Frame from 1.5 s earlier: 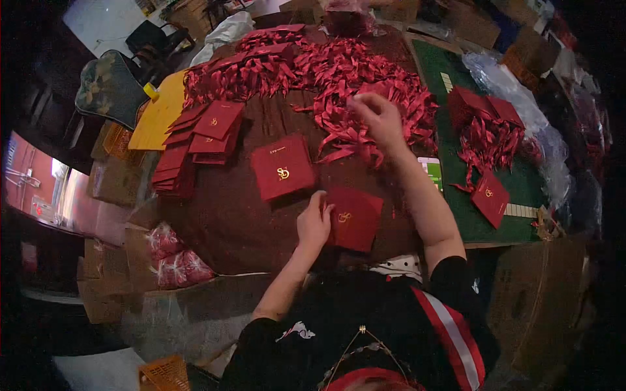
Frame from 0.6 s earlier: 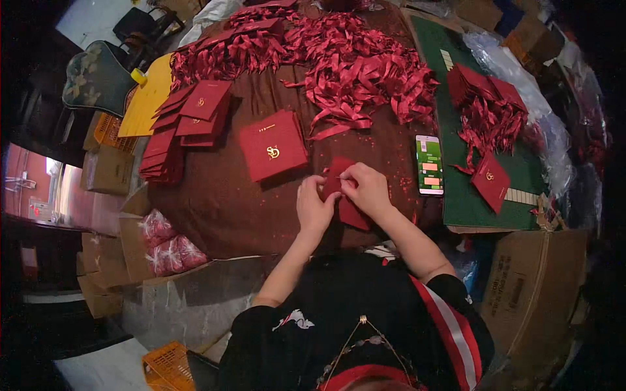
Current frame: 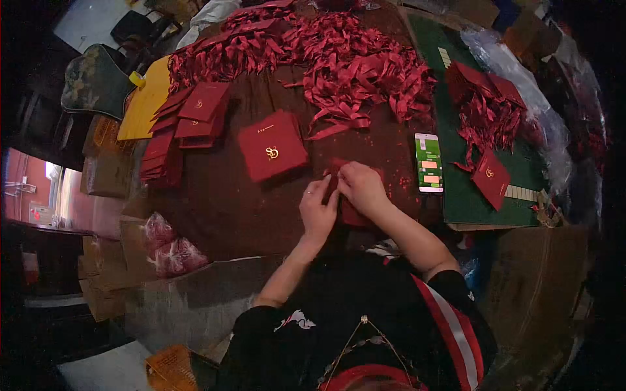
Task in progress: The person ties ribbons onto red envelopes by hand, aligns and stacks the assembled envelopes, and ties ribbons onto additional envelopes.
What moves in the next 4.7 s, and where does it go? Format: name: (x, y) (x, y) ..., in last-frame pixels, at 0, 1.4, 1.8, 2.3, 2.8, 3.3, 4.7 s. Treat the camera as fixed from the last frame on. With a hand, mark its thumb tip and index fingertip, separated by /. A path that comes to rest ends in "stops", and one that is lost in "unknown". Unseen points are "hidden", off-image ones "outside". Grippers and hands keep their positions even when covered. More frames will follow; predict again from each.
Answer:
red envelope with gold logo: (354, 195) (381, 195) (379, 190) (371, 181) (371, 175) (369, 174) (360, 173)
red satin ribbon: hidden (352, 173) (356, 177) (342, 169) (361, 170) (356, 163) (337, 165)
left hand: (337, 192)/(329, 175) (332, 192)/(333, 172) (338, 178)/(339, 173) (316, 193)/(308, 176) (347, 196)/(335, 177) (346, 195)/(334, 181) (338, 196)/(331, 184)
right hand: (340, 182)/(343, 176) (350, 175)/(354, 170) (357, 190)/(359, 174) (356, 175)/(360, 157) (390, 214)/(374, 206) (356, 187)/(358, 182) (343, 188)/(342, 178)

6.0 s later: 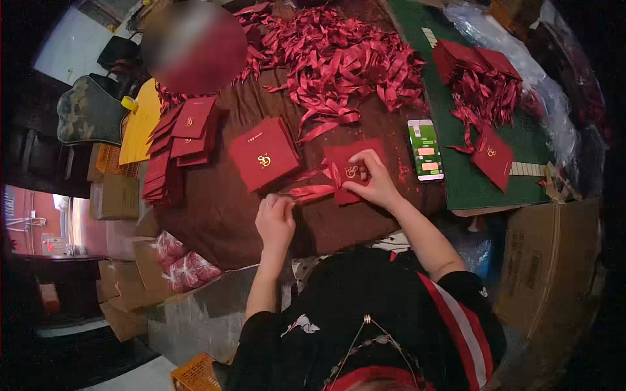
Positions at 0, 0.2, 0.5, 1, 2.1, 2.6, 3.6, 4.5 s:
red envelope with gold logo: (356, 171) (352, 177) (371, 192) (496, 152) stops
red envelope with gold logo: (263, 154) (263, 154) (263, 154) (263, 154) (293, 171) (349, 181) (350, 186) (353, 186)
red satin ribbon: (326, 175) (323, 185) (342, 205) (475, 140) (468, 142) stops
red satin ribbon: hidden hidden hidden hidden (349, 128) (367, 153) (351, 151) (355, 159)
left hand: (294, 203)/(293, 202) (292, 212)/(290, 211) (314, 216)/(298, 196) (324, 215)/(315, 198) (299, 198)/(300, 186) (315, 194)/(306, 181) (328, 187)/(319, 171) (331, 192)/(322, 172)
right hand: (346, 186)/(352, 164) (347, 206)/(344, 176) (390, 212)/(370, 203) (493, 172)/(496, 152) (339, 149)/(340, 144) (358, 180)/(359, 174) (333, 176)/(335, 169) (331, 178)/(333, 173)

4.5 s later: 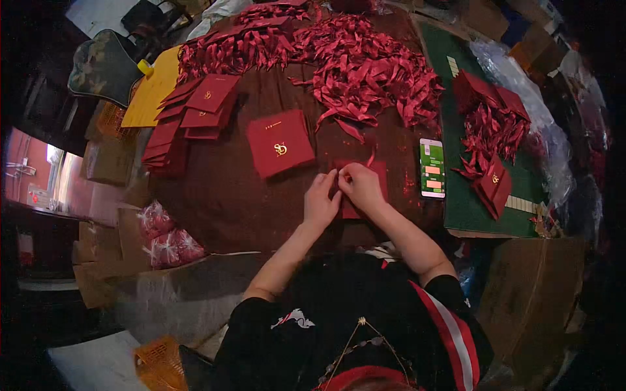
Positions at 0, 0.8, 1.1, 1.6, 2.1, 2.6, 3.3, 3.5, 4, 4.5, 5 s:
red envelope with gold logo: (360, 190) (364, 190) (363, 190) (362, 189) (349, 177) (357, 175) (361, 176) (362, 176) stops
red satin ribbon: (367, 164) (354, 165) (354, 167) (350, 158) (328, 167) (342, 164) (344, 165) (345, 165) (343, 163) (344, 164) (326, 181)
left hand: (338, 192)/(334, 170) (300, 187)/(296, 185) (324, 198)/(317, 179) (349, 201)/(340, 181) (342, 195)/(321, 183) (335, 197)/(325, 184) (334, 197)/(330, 185) (336, 198)/(332, 185) (332, 198)/(334, 184) (334, 191)/(332, 185) (296, 205)/(293, 184)
right hand: (341, 178)/(344, 173) (357, 179)/(366, 161) (360, 176)/(365, 161) (379, 130)/(384, 127) (350, 183)/(351, 177) (348, 189)/(347, 183) (340, 193)/(342, 188) (342, 190)/(344, 187) (343, 186)/(344, 180) (347, 192)/(355, 179) (352, 191)/(366, 165)

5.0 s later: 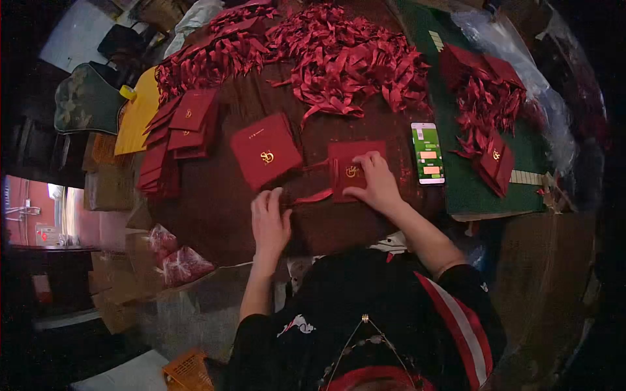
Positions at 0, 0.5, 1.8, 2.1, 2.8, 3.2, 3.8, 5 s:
red envelope with gold logo: (358, 171) (358, 175) (353, 192) (350, 191) (355, 190) (362, 191) (350, 187) (355, 177)
red satin ribbon: (317, 184) (309, 191) (312, 174) (311, 171) (312, 173) (293, 179) (308, 188) (309, 172)
red satin ribbon: hidden (306, 118) (346, 188) (332, 181) (329, 176) (335, 181) (323, 174) (341, 166)
left hand: (291, 212)/(284, 192) (336, 211)/(342, 194) (335, 194)/(318, 181) (333, 189)/(320, 174) (336, 194)/(327, 173) (333, 184)/(331, 177) (284, 197)/(275, 184) (332, 197)/(320, 187)
right hand: (346, 190)/(356, 160) (314, 124)/(303, 117) (349, 182)/(351, 177) (339, 177)/(341, 173) (336, 178)/(339, 173) (343, 181)/(345, 174) (343, 179)/(343, 160) (340, 194)/(340, 186)

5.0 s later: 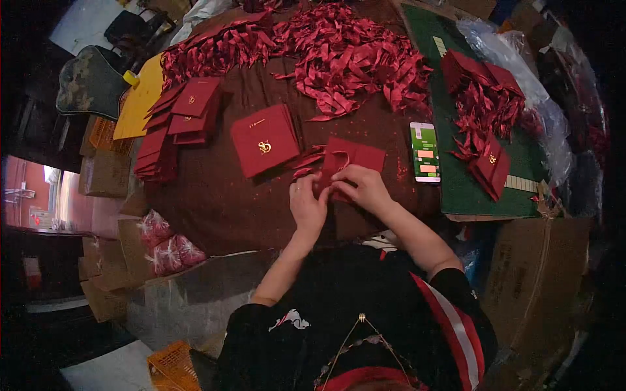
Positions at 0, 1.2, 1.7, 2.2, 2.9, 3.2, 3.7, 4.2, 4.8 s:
red envelope with gold logo: (352, 170) (354, 169) (354, 171) (353, 176) (353, 173) (360, 172) (362, 188) (366, 194) (497, 164)
red satin ribbon: (307, 162) (301, 165) (301, 165) (299, 168) (304, 164) (309, 165) (325, 200) (326, 206) (474, 150)
red satin ribbon: (339, 158) (335, 161) (337, 160) (336, 160) (333, 160) (332, 169) (340, 211) (415, 177) (485, 140)
left hand: (329, 189)/(317, 178) (329, 192)/(323, 180) (328, 190)/(322, 180) (326, 192)/(326, 182) (322, 189)/(322, 182) (295, 186)/(292, 186) (305, 196)/(301, 188) (313, 198)/(309, 187) (312, 194)/(310, 186)
right hand: (337, 185)/(338, 178) (337, 183)/(339, 180) (337, 182)/(340, 180) (331, 186)/(334, 182) (332, 189)/(334, 178) (338, 189)/(347, 168) (364, 213)/(357, 200) (380, 225)/(361, 205) (504, 179)/(507, 162)

